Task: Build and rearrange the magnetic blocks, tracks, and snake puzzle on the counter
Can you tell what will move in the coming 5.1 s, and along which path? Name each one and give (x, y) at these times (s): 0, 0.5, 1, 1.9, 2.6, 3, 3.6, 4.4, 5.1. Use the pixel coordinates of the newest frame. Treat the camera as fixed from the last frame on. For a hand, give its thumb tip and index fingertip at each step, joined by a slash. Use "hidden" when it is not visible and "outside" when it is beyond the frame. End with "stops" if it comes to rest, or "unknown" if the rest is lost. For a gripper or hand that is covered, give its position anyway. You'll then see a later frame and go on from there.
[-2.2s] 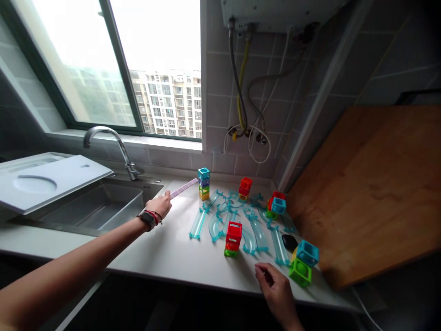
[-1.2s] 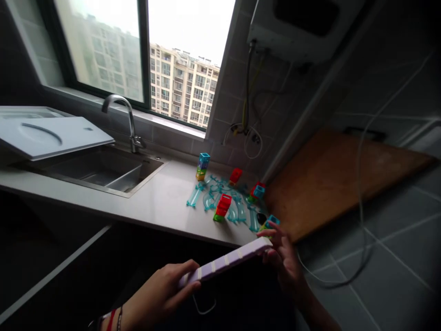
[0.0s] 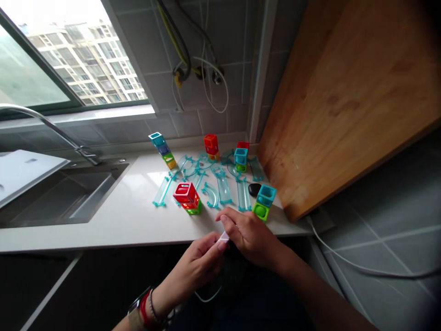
lilac snake puzzle: (222, 241) (215, 244) (221, 241) (211, 244) (220, 239) (222, 235) (201, 254) (215, 252) (225, 260)
left hand: (226, 242)/(226, 254) (224, 248)/(220, 246) (224, 245)/(229, 253) (205, 238)/(213, 261) (225, 247)/(226, 253) (230, 246)/(227, 249) (210, 234)/(223, 234) (216, 227)/(227, 272) (210, 248)/(216, 292)
right hand: (223, 220)/(216, 224) (220, 235)/(226, 235) (234, 230)/(226, 216) (228, 240)/(229, 250) (223, 235)/(228, 232) (224, 238)/(235, 237) (220, 232)/(214, 226) (222, 243)/(218, 202) (241, 276)/(222, 253)

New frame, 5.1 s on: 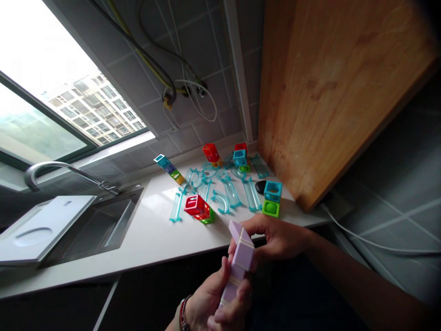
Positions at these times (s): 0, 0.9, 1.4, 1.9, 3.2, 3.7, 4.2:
lilac snake puzzle: (238, 265) (231, 255) (229, 246) (228, 262) (234, 236) (239, 243) (237, 237)
left hand: (224, 256)/(236, 297) (248, 276)/(241, 268) (236, 259)/(241, 276) (213, 259)/(246, 279) (222, 248)/(227, 232) (234, 243)/(241, 234) (231, 239)/(241, 257)
right hand: (253, 279)/(234, 258) (226, 245)/(247, 247) (230, 251)/(246, 250) (242, 249)/(238, 259) (227, 254)/(220, 235) (240, 216)/(238, 230) (231, 233)/(227, 232)

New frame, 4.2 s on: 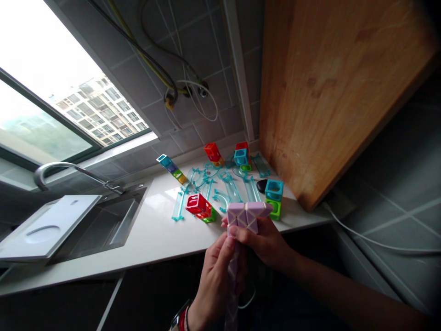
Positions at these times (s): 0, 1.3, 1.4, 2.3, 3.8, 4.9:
lilac snake puzzle: (238, 234) (239, 221) (239, 222) (234, 218) (248, 222) (238, 229)
left hand: (231, 237)/(241, 255) (233, 251)/(232, 231) (230, 252)/(230, 232) (232, 240)/(239, 244) (237, 236)/(237, 221) (221, 225)/(221, 230)
right hand: (231, 230)/(228, 230) (232, 228)/(234, 223) (232, 230)/(232, 224) (233, 238)/(235, 231) (249, 219)/(249, 231) (229, 235)/(231, 231)

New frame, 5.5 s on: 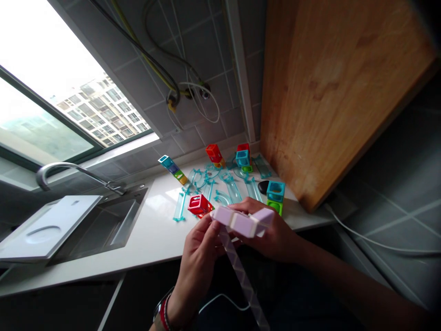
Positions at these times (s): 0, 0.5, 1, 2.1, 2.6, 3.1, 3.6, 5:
lilac snake puzzle: (236, 228) (247, 239) (263, 216) (238, 201) (247, 216) (235, 221) (231, 223) (214, 215)
left hand: (222, 224)/(228, 214) (222, 216)/(232, 220) (229, 220)/(228, 216) (230, 220)/(219, 202) (225, 216)/(227, 213) (214, 215)/(220, 214) (234, 232)/(230, 213) (203, 211)/(208, 204)
right hand: (235, 234)/(227, 215) (235, 238)/(227, 232) (239, 218)/(242, 214) (246, 205)/(245, 202) (240, 224)/(245, 212) (248, 214)/(234, 202) (249, 245)/(246, 240) (229, 229)/(228, 225)

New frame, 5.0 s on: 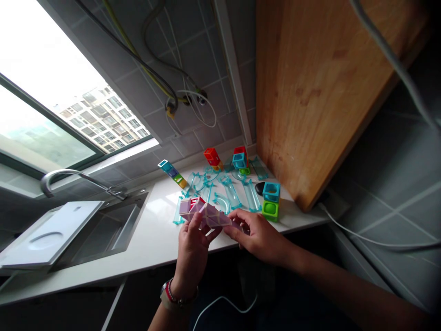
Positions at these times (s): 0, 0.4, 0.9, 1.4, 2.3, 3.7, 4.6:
lilac snake puzzle: (210, 216) (214, 217) (209, 218) (208, 224) (214, 224) (217, 213) (214, 219)
left hand: (199, 213)/(204, 206) (208, 213)/(211, 208) (206, 216)/(209, 210) (203, 217)/(211, 212) (211, 228)/(212, 218) (227, 229)/(217, 212) (226, 236)/(216, 218)
right hand: (224, 229)/(225, 226) (227, 227)/(223, 219) (222, 237)/(221, 228) (236, 226)/(222, 219) (235, 224)/(231, 212) (229, 227)/(226, 217) (231, 234)/(239, 231)

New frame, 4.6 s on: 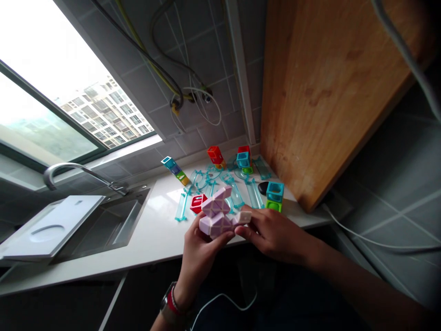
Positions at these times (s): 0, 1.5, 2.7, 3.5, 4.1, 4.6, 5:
lilac snake puzzle: (219, 216) (226, 221) (227, 230) (237, 236) (231, 218) (224, 221) (222, 226)
left hand: (232, 233)/(220, 215) (239, 236)/(220, 208) (229, 231)/(228, 218) (246, 248)/(236, 219) (226, 222)/(220, 210) (209, 214)/(217, 203) unknown
right hand: (236, 231)/(244, 228) (244, 220)/(240, 215) (244, 214)/(241, 203) (246, 219)/(240, 211) (244, 215)/(243, 207) (234, 231)/(227, 211) (232, 236)/(226, 213)

